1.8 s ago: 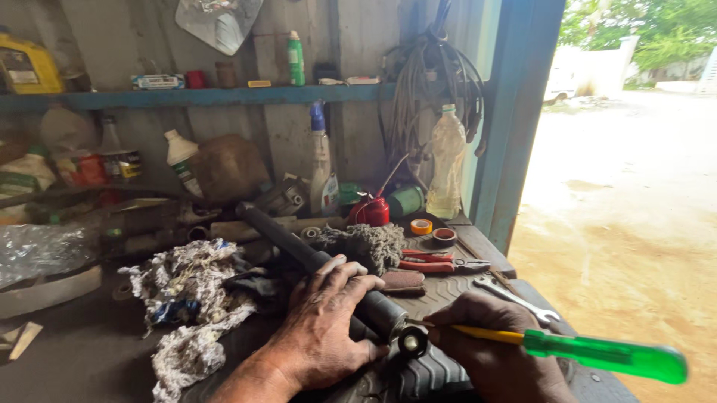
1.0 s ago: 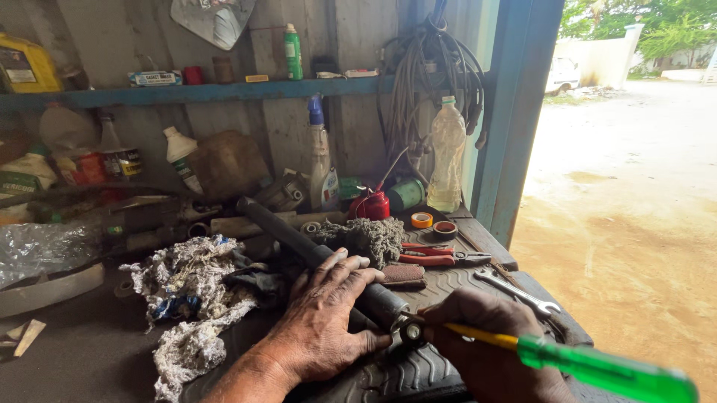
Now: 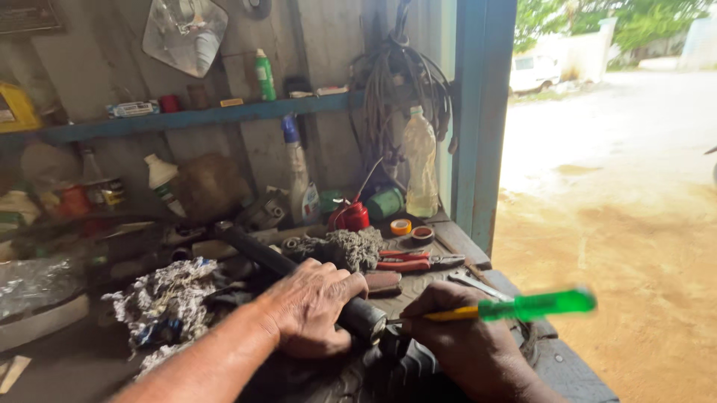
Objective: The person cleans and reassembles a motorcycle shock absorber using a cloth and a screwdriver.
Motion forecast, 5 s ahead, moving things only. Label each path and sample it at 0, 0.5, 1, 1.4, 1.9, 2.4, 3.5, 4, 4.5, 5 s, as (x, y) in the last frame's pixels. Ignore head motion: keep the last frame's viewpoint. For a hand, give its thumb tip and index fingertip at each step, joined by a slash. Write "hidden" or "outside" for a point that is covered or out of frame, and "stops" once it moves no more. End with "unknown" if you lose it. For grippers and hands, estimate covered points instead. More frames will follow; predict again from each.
green-handled screwdriver with yellow shaft: (499, 310) (488, 310) (501, 317) (503, 327) (501, 317) (509, 327) (501, 316) (503, 308) (501, 315) (497, 315)
left hand: (341, 338)/(358, 292) (352, 281)/(345, 285) (355, 273)/(344, 287) (360, 272)/(349, 282) (361, 267)/(351, 283) (362, 267)/(351, 283) (369, 272)/(349, 283) (369, 272)/(358, 298) stops

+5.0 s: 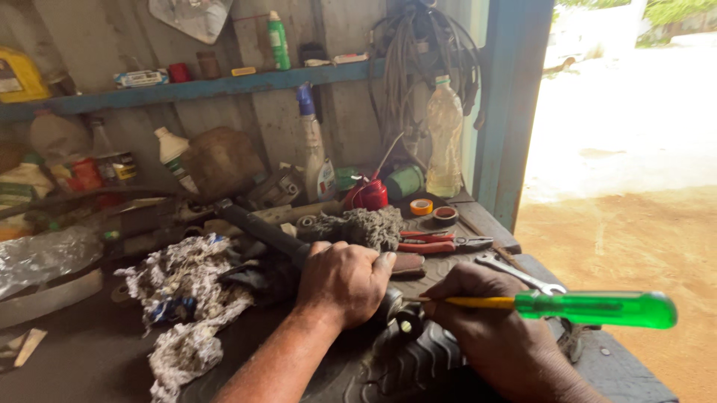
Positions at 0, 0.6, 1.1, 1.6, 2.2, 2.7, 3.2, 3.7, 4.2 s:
black shock absorber: (318, 266) (314, 272) (316, 266) (318, 274) (317, 265) (317, 264) (304, 262) (307, 263) (322, 260)
green-handled screwdriver with yellow shaft: (538, 305) (526, 308) (540, 309) (547, 311) (545, 307) (549, 311) (534, 326) (467, 223) (496, 220)
right hand: (423, 309)/(432, 307) (418, 309)/(429, 305) (423, 313)/(428, 306) (420, 314)/(427, 314) (422, 315)/(429, 313) (431, 307)/(441, 304) (423, 312)/(435, 306) (408, 274)/(418, 282) (420, 277)/(425, 283)

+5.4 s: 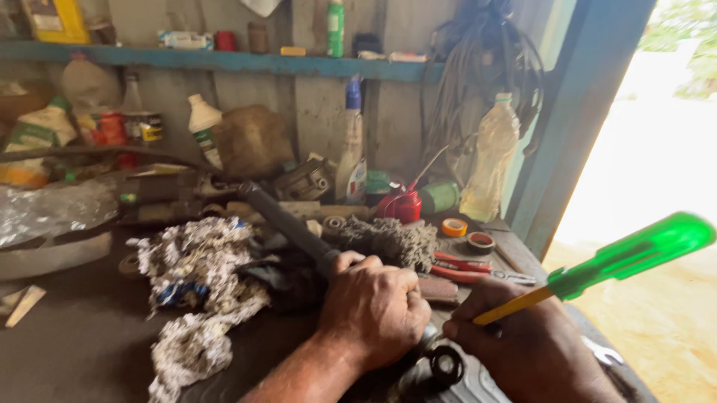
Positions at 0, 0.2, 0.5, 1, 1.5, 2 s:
green-handled screwdriver with yellow shaft: (562, 287) (553, 291) (564, 288) (554, 294) (567, 294) (602, 315)
left hand: (416, 296)/(406, 306) (411, 302)/(403, 311) (420, 299)/(411, 308) (419, 302)/(409, 311) (421, 305)/(409, 318) (407, 286)/(394, 294)
right hand: (453, 332)/(465, 333) (451, 334)/(466, 328) (454, 332)/(469, 330) (450, 340)/(465, 338) (457, 341)/(471, 339) (460, 310)/(477, 314)

